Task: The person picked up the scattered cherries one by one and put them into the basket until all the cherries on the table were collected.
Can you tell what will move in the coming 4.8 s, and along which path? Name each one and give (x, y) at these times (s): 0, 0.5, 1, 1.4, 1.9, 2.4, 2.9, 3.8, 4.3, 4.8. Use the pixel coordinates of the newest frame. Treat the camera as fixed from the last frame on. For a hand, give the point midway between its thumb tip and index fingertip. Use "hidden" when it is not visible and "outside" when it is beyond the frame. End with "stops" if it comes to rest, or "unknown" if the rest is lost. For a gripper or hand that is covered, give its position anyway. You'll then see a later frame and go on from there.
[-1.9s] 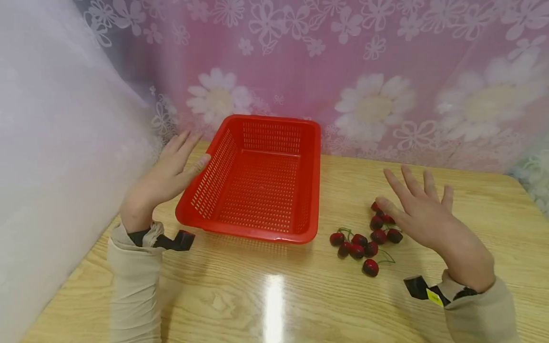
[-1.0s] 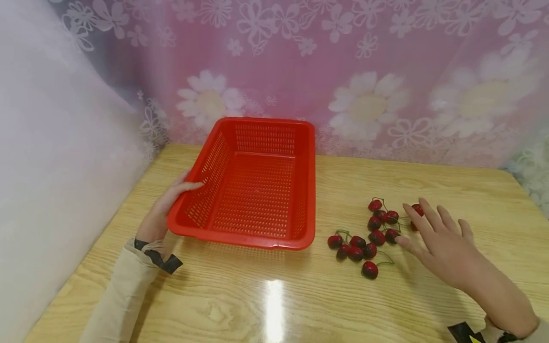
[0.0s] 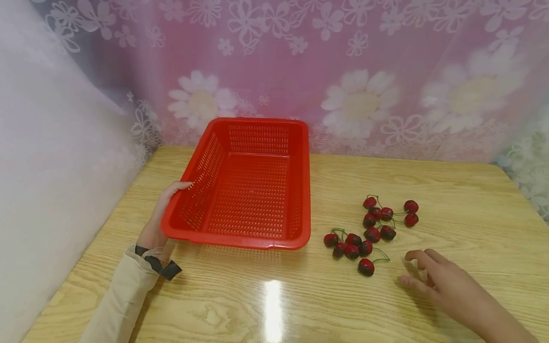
pair of red cherries on joined stems: (366, 257) (366, 257) (368, 258) (371, 254) (368, 256) (374, 249) (372, 238) (353, 227) (341, 221) (332, 215)
right hand: (403, 269) (392, 269) (387, 268) (392, 269) (397, 265) (403, 259) (400, 250) (379, 237) (368, 230) (360, 224)

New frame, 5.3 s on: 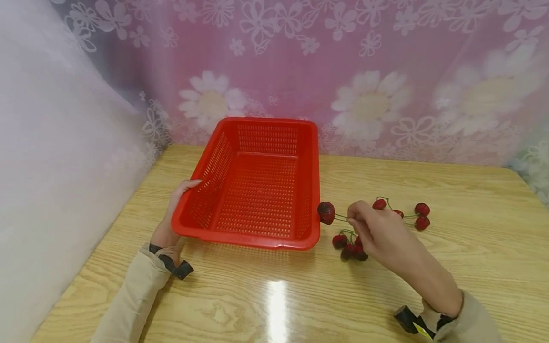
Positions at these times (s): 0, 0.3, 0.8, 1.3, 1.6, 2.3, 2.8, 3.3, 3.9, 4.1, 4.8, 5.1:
pair of red cherries on joined stems: (327, 212) (315, 210) (313, 212) (323, 201) (318, 199) (281, 196) (272, 199) (267, 201) (261, 204) (261, 204) (266, 219) (281, 227)
right hand: (354, 221) (340, 216) (336, 215) (350, 207) (348, 207) (309, 201) (299, 202) (294, 202) (290, 205) (289, 207) (290, 212) (289, 212)

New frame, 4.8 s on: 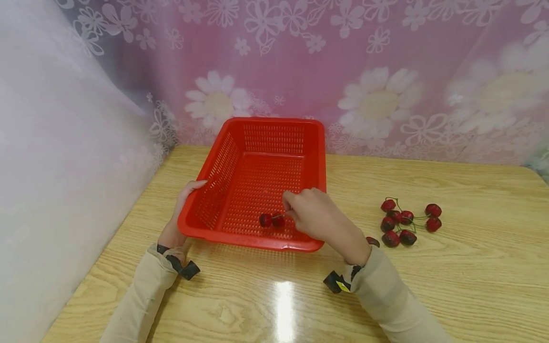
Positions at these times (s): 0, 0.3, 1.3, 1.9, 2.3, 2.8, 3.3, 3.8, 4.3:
pair of red cherries on joined stems: (272, 220) (288, 228) stops
right hand: (297, 213) (296, 212) (304, 205) (382, 208) (398, 215) (420, 234) (422, 250) (412, 241) (408, 237)

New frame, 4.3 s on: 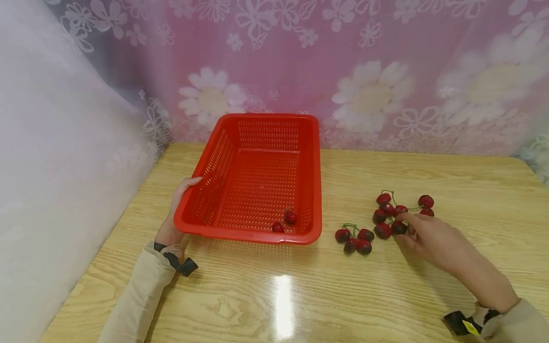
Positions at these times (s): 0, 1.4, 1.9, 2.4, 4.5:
pair of red cherries on joined stems: (386, 220) (391, 214) (389, 208) (388, 201) (319, 195)
right hand: (401, 228) (418, 212) (415, 208) (415, 202) (341, 195)

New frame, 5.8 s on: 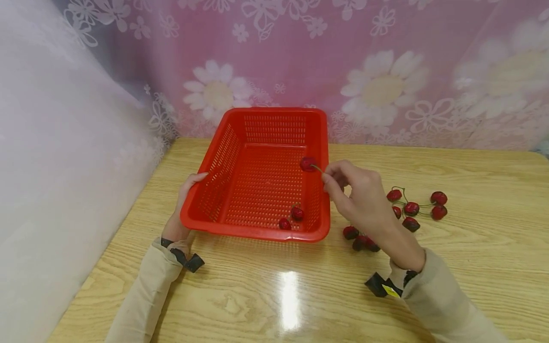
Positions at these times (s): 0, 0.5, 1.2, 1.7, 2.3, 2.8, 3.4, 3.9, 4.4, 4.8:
pair of red cherries on joined stems: (316, 175) (294, 185) (285, 196) (282, 208) (281, 209) (267, 215) stops
pair of red cherries on joined stems: (438, 205) (438, 205) (438, 205) (438, 205) (438, 205) (438, 205) (438, 205) (437, 207) (436, 209) (443, 215)
right hand: (329, 179) (314, 188) (302, 195) (297, 203) (296, 209) (305, 196) (379, 179) (430, 185) (432, 203) (441, 202)

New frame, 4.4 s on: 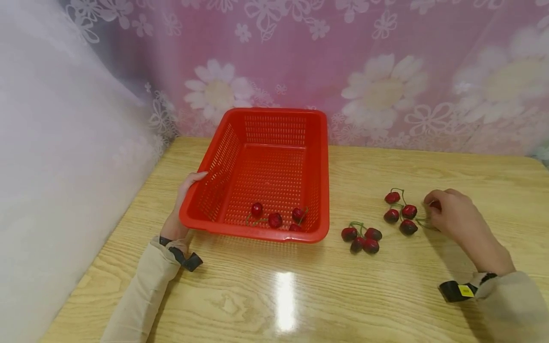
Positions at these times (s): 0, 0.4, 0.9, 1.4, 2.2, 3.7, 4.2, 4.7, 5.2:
pair of red cherries on joined stems: (434, 212) (440, 218) (439, 207) (421, 203) (405, 206) (379, 196) (366, 193) (350, 189) (334, 190)
right hand: (429, 206) (439, 205) (441, 192) (419, 192) (402, 195) (394, 193) (381, 188) (362, 184) (345, 183)

